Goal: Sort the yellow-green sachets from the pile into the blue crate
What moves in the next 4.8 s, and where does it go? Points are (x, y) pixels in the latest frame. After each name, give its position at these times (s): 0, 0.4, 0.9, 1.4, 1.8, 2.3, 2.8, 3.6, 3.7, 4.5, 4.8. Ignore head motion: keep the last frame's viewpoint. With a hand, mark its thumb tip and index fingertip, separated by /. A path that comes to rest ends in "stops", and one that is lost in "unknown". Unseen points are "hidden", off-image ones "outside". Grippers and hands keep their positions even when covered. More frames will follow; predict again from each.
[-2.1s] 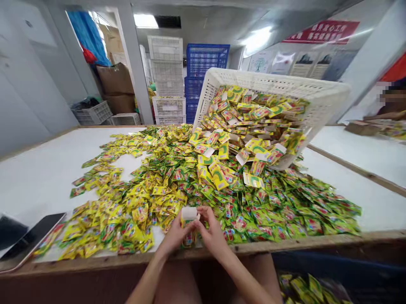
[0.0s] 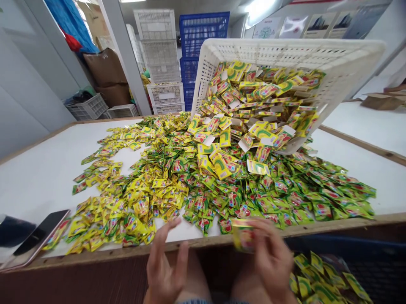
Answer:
small yellow-green carton: (220, 166) (220, 166) (220, 166) (223, 175) (142, 228) (158, 221) (172, 242) (162, 254) (160, 253) (159, 236) (169, 232)
bunch of green and yellow sachets: hidden hidden hidden hidden hidden (192, 219) (195, 226) (185, 231) (185, 229) (183, 223) (190, 221)
right hand: (259, 235)/(252, 227) (325, 253)/(320, 245) (231, 179)/(234, 173) (226, 190)/(230, 185) (183, 235)/(181, 226) (193, 223)/(190, 221) (190, 232)/(186, 228) (185, 229)/(187, 231) (184, 228)/(187, 228) (187, 217)/(186, 219) (191, 223)/(191, 217)

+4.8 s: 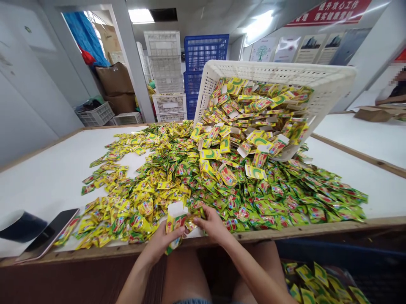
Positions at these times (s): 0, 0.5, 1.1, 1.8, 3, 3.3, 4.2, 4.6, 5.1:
small yellow-green carton: (175, 224) (192, 215) (190, 218) (191, 218) (188, 215) (188, 215) (189, 218) (190, 220) (191, 221)
bunch of green and yellow sachets: (193, 217) (197, 206) hidden hidden hidden hidden hidden hidden hidden
left hand: (185, 227)/(186, 221) (202, 216)/(201, 209) (203, 220)/(200, 218) (200, 218)/(200, 214) (194, 212)/(193, 210) (194, 212)/(193, 207) (188, 215)/(187, 211) (187, 212)/(185, 205) (188, 214)/(188, 210)
right hand: (194, 218)/(194, 214) (205, 205)/(195, 205) (196, 212)/(194, 209) (190, 219)/(190, 213) (190, 207)/(191, 210) (195, 211)/(191, 210) (195, 212)/(192, 213) (196, 210)/(194, 205) (194, 212)/(193, 211)

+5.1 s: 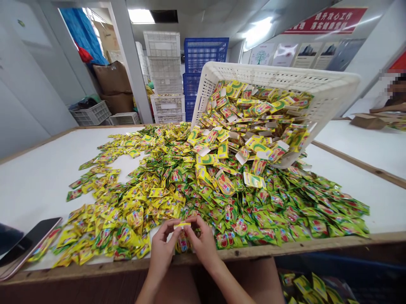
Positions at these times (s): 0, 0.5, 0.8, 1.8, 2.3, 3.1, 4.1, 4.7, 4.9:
small yellow-green carton: (225, 183) (225, 183) (225, 183) (225, 183) (225, 183) (173, 237) (159, 230) (170, 226) (168, 226)
bunch of green and yellow sachets: hidden hidden hidden hidden hidden hidden (197, 202) (186, 213) (185, 212)
left hand: (180, 228)/(181, 224) (181, 223)/(181, 222) (180, 224)/(180, 221) (183, 233)/(176, 219) (186, 236)/(185, 226) (180, 238)/(180, 224) (167, 229)/(165, 217) (179, 230)/(180, 221) (177, 229)/(177, 221)
right hand: (187, 226)/(186, 225) (188, 222)/(186, 223) (189, 222)/(188, 222) (191, 240)/(184, 223) unknown

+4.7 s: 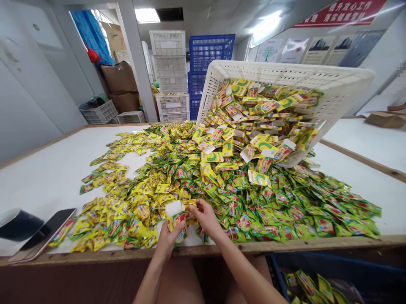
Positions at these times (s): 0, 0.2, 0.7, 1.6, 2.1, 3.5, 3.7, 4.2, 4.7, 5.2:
small yellow-green carton: (176, 220) (173, 220) (164, 218) (183, 223) (181, 224) (182, 225) (183, 225) (182, 225) (183, 227) (182, 224)
bunch of green and yellow sachets: (191, 207) (190, 206) (198, 213) (196, 199) (186, 204) (182, 210) (182, 209) (182, 208) hidden hidden
left hand: (184, 223)/(185, 215) (182, 222)/(183, 215) (174, 218)/(171, 214) (192, 226)/(193, 225) (191, 226)/(193, 226) (188, 223)/(186, 218) (188, 225)/(186, 218) (188, 224)/(186, 215) (187, 223)/(186, 213) (185, 221)/(185, 212)
right hand: (190, 207)/(191, 206) (192, 200)/(194, 205) (202, 204)/(200, 204) (194, 203)/(196, 195) (190, 211)/(185, 204) (183, 206)/(184, 207) (181, 204)/(180, 206) (181, 211)/(185, 207) (181, 214)/(185, 210) (188, 219)/(187, 213)

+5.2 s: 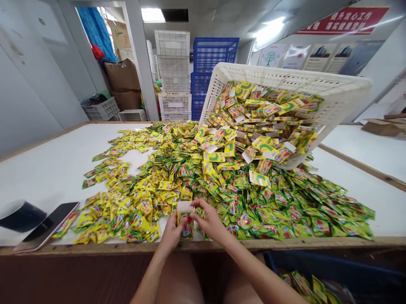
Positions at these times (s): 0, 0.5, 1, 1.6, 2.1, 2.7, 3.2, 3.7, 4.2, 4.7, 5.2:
small yellow-green carton: (185, 220) (191, 222) (190, 225) (190, 226) (190, 227) (265, 235) hidden hidden hidden hidden hidden
small yellow-green carton: (259, 179) (259, 179) (259, 179) (259, 179) (259, 179) (259, 179) (259, 179) (246, 184) (172, 223) (182, 222) (167, 219)
bunch of green and yellow sachets: hidden hidden hidden hidden hidden hidden hidden hidden hidden (205, 211) (195, 209)
left hand: (188, 216)/(188, 208) (190, 218)/(186, 211) (187, 216)/(184, 207) (189, 214)/(189, 212) (187, 219)/(187, 215) (187, 221)/(185, 214) (184, 219)/(182, 218) (190, 223)/(186, 210) (176, 218)/(171, 209) (188, 224)/(190, 216) (172, 216)/(175, 211)
right hand: (192, 214)/(190, 209) (198, 214)/(194, 213) (198, 212)/(194, 208) (195, 212)/(193, 214) (195, 222)/(192, 216) (279, 233)/(270, 227) (267, 195)/(270, 186) (243, 190)/(242, 183) (205, 218)/(203, 209) (205, 207)/(203, 209) (194, 207)/(193, 204)

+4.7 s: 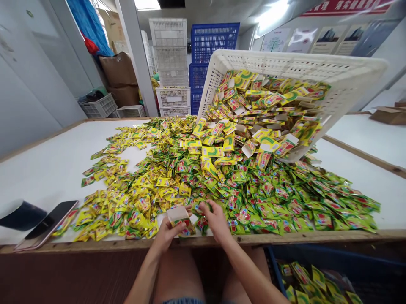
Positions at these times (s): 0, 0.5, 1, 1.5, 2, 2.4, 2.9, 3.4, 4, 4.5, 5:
small yellow-green carton: (180, 220) (164, 216) (168, 217) (186, 216) (189, 220) (185, 221) (185, 218) (186, 219) (186, 224) stops
bunch of green and yellow sachets: (203, 208) (193, 205) (182, 202) (193, 195) (190, 203) hidden hidden hidden hidden hidden hidden
left hand: (185, 221)/(188, 213) (168, 214)/(172, 208) (173, 212)/(172, 206) (191, 216)/(191, 205) (194, 218)/(194, 207) (188, 215)/(188, 205) (189, 215)/(187, 204) (187, 214)/(186, 215) (186, 216)/(189, 214) (187, 213)/(187, 210) (186, 213)/(186, 210)
right hand: (202, 204)/(201, 206) (192, 204)/(191, 201) (180, 208)/(183, 202) (197, 195)/(195, 192) (194, 203)/(188, 197) (187, 210)/(185, 204) (189, 212)/(189, 212) (193, 213)/(189, 214) (191, 217)/(189, 215) (193, 212)/(191, 212) (193, 211)/(191, 212)

